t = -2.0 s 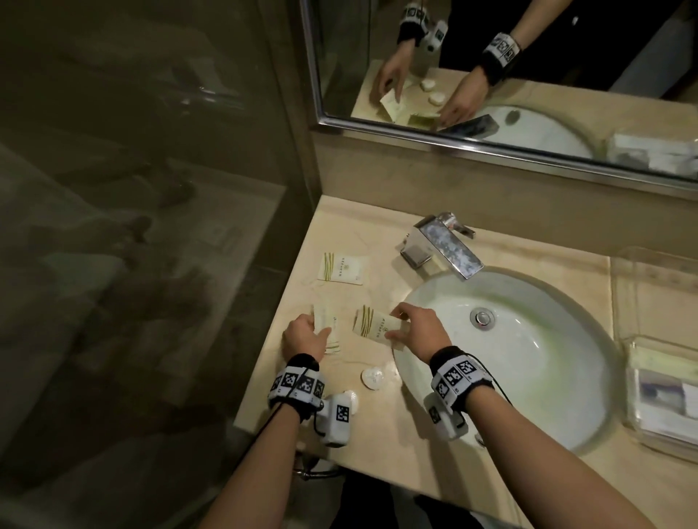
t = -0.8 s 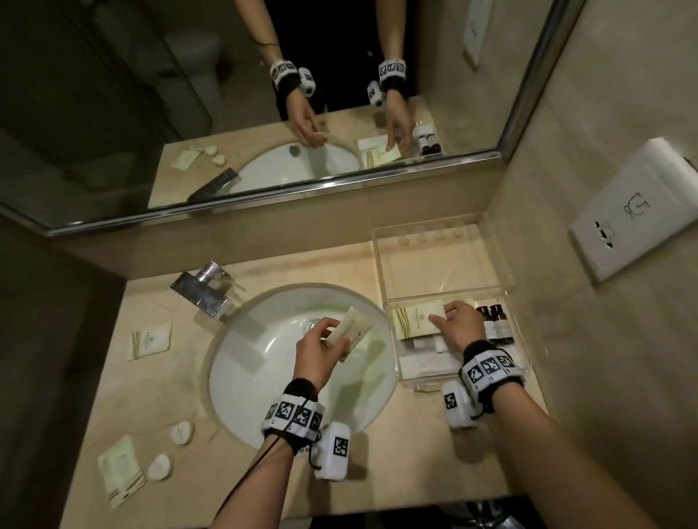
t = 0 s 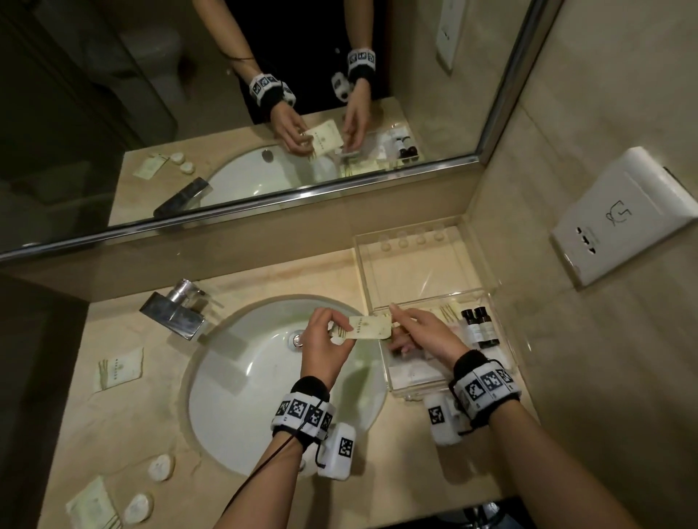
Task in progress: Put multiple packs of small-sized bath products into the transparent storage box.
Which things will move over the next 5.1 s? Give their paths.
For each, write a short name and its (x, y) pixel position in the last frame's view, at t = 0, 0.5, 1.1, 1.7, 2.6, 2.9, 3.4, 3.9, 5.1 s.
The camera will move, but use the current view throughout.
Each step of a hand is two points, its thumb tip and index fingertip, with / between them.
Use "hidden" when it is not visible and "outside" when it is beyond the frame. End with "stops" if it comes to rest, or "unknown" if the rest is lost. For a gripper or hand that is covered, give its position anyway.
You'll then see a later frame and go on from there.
cream sachet with green stripes: (363, 327) (408, 322) (404, 323) stops
cream sachet with green stripes: (119, 369) (119, 369) (119, 369) (119, 369) (119, 369) (119, 369) (125, 391) (133, 393) (417, 350)
cream sachet with green stripes: (93, 508) (93, 508) (93, 508) (93, 508) (93, 508) (93, 508) (89, 520) (84, 520) (319, 382)
left hand: (351, 338)/(347, 330) (359, 339)/(377, 330) (382, 351)/(394, 335) (341, 342)/(345, 340) (82, 499)/(78, 495) (82, 514)/(60, 490) (81, 515)/(64, 503) (76, 513)/(61, 509) (315, 389)/(311, 372)
right hand: (388, 310)/(389, 322) (427, 317)/(439, 308) (412, 324)/(430, 318) (380, 311)/(385, 311) (130, 411)/(139, 404) (100, 400)/(107, 376) (115, 404)/(127, 375) (127, 407)/(138, 388) (425, 352)/(440, 338)

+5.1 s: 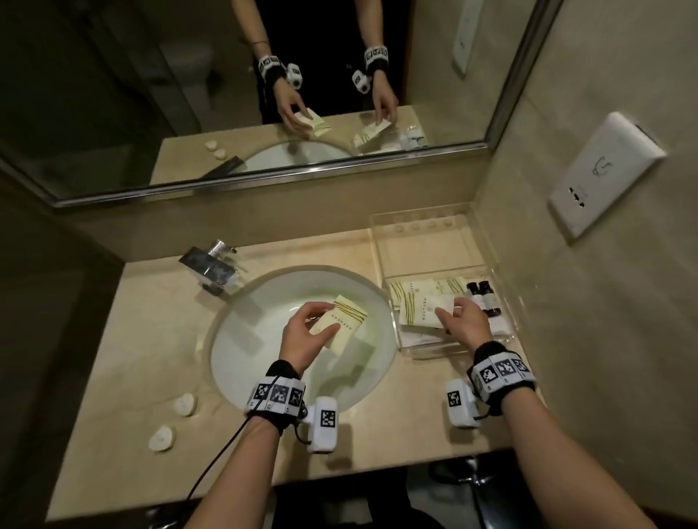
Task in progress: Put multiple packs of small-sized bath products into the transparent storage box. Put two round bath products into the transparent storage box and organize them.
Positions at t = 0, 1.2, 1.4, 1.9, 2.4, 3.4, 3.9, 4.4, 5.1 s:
cream sachet with green stripes: (426, 311) (429, 329) (429, 329) hidden hidden hidden hidden hidden hidden
cream sachet with green stripes: (339, 324) (410, 288) (431, 299) (423, 323) (423, 324) (429, 329) stops
round white wrapped soap: (161, 438) (161, 438) (161, 438) (161, 438) (161, 438) (161, 438) (161, 438) (160, 439) (173, 425)
left hand: (336, 328)/(333, 314) (395, 301)/(388, 298) (395, 302)/(390, 298) (400, 332)/(410, 321) (402, 338)/(414, 327) (391, 331)/(402, 319) (240, 372)/(248, 369) (159, 455)/(143, 445) (178, 434)/(166, 419)
right hand: (434, 310)/(447, 303) (419, 297)/(420, 288) (439, 296)/(442, 287) (436, 317)/(448, 305) (439, 322)/(448, 309) (440, 312)/(448, 302) (299, 338)/(298, 339) (194, 410)/(193, 394) (188, 417)/(187, 394)

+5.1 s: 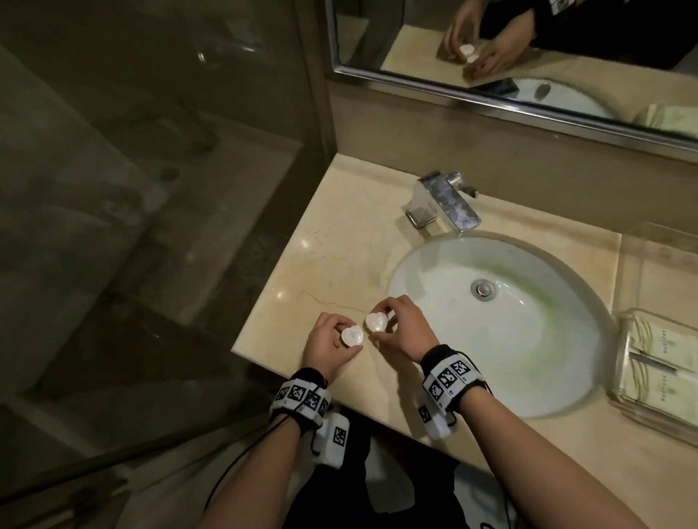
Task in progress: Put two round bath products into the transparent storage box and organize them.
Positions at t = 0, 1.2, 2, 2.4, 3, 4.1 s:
round white wrapped soap: (351, 336) outside outside outside stops
round white wrapped soap: (376, 322) outside outside outside outside outside
left hand: (360, 350)/(355, 331) outside outside (695, 360)/(697, 340) (685, 369)/(693, 350) outside
right hand: (372, 340)/(375, 317) outside outside outside outside outside

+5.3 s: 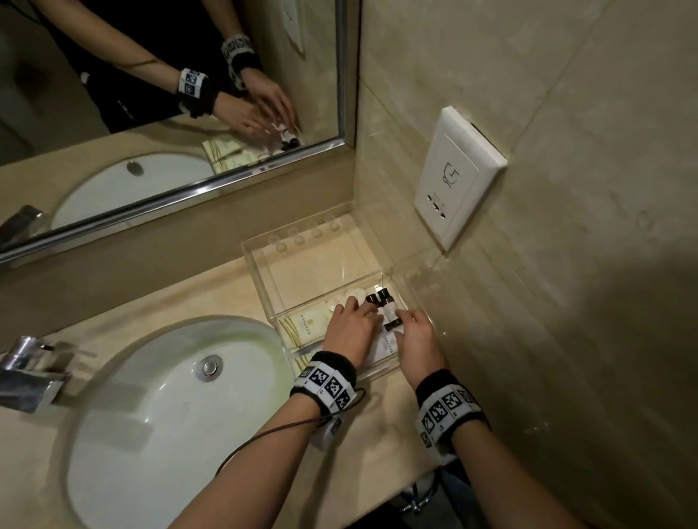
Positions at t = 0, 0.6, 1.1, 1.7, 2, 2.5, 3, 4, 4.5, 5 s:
cream sachet with green stripes: (304, 360) (304, 360) (304, 360) (319, 378) (322, 375) (332, 367) stops
left hand: (377, 329)/(384, 315) (350, 337)/(362, 319) (356, 341)/(357, 335) (324, 394)/(315, 358) (323, 389)/(313, 360) (303, 359)/(301, 334) (305, 356)/(305, 331) (329, 383)/(331, 347) (330, 374)/(323, 346) (322, 356)/(316, 334)
right hand: (402, 331)/(399, 310) (390, 316)/(383, 304) (377, 317)/(371, 302) (342, 363)/(351, 353) (342, 350)/(349, 342) (332, 323)/(335, 326) (330, 327)/(333, 323) (385, 353)/(376, 342) (349, 345)/(349, 325) (353, 322)/(356, 298)

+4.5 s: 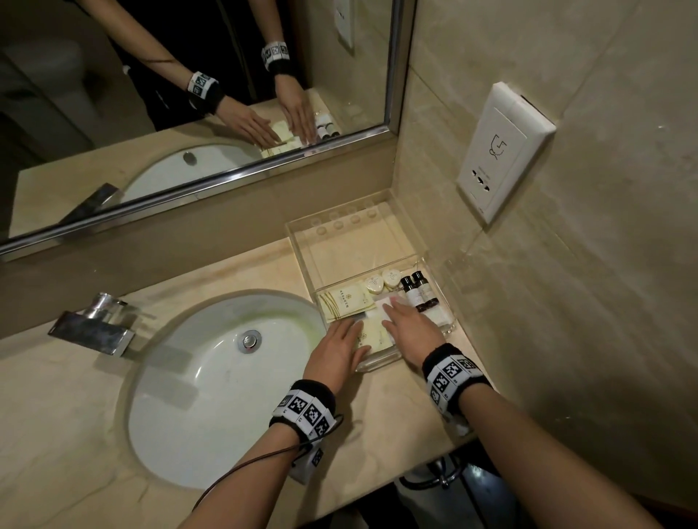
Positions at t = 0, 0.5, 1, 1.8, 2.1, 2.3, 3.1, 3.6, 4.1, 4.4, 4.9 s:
left hand: (368, 343)/(362, 318) (361, 325)/(356, 306) (363, 323)/(357, 298) (363, 323)/(357, 299) (364, 322)/(358, 299) (365, 322)/(359, 299) (336, 322)/(331, 318) (348, 363)/(334, 356) (342, 342)/(328, 333) (365, 349)/(356, 318) (361, 340)/(354, 318)
right hand: (387, 319)/(386, 301) (391, 297)/(393, 277) (393, 283)/(395, 274) (413, 293)/(408, 269) (416, 291)/(410, 270) (413, 293)/(404, 284) (430, 311)/(433, 299) (391, 335)/(403, 329) (378, 335)/(385, 332) (374, 337)/(386, 335) (379, 323)/(386, 318)

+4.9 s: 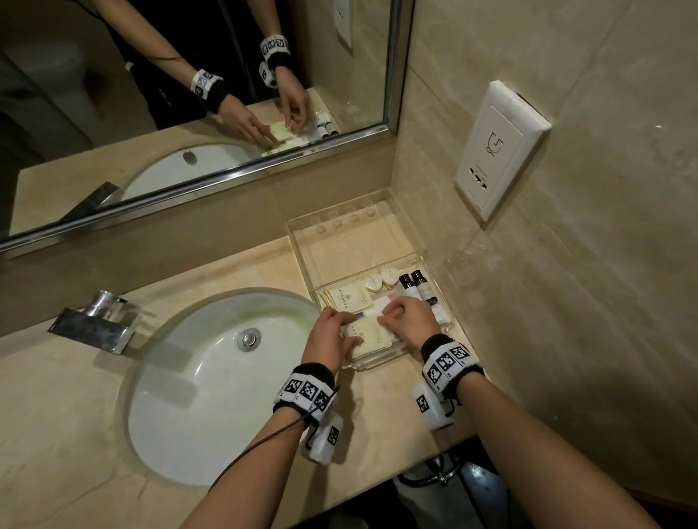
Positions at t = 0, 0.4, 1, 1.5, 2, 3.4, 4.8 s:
transparent storage box drawer: (383, 312) (383, 312) (383, 312) (383, 312) (383, 312) (383, 314) (369, 274)
left hand: (359, 338)/(352, 316) (340, 317)/(339, 298) (346, 322)/(346, 290) (351, 322)/(349, 296) (344, 320)/(344, 300) (345, 353)/(331, 351) (342, 309)/(322, 306)
right hand: (377, 321)/(385, 316) (362, 302)/(370, 304) (359, 308)/(367, 297) (374, 299)/(368, 297) (360, 303)/(366, 300) (423, 337)/(426, 343) (405, 295)/(416, 290)

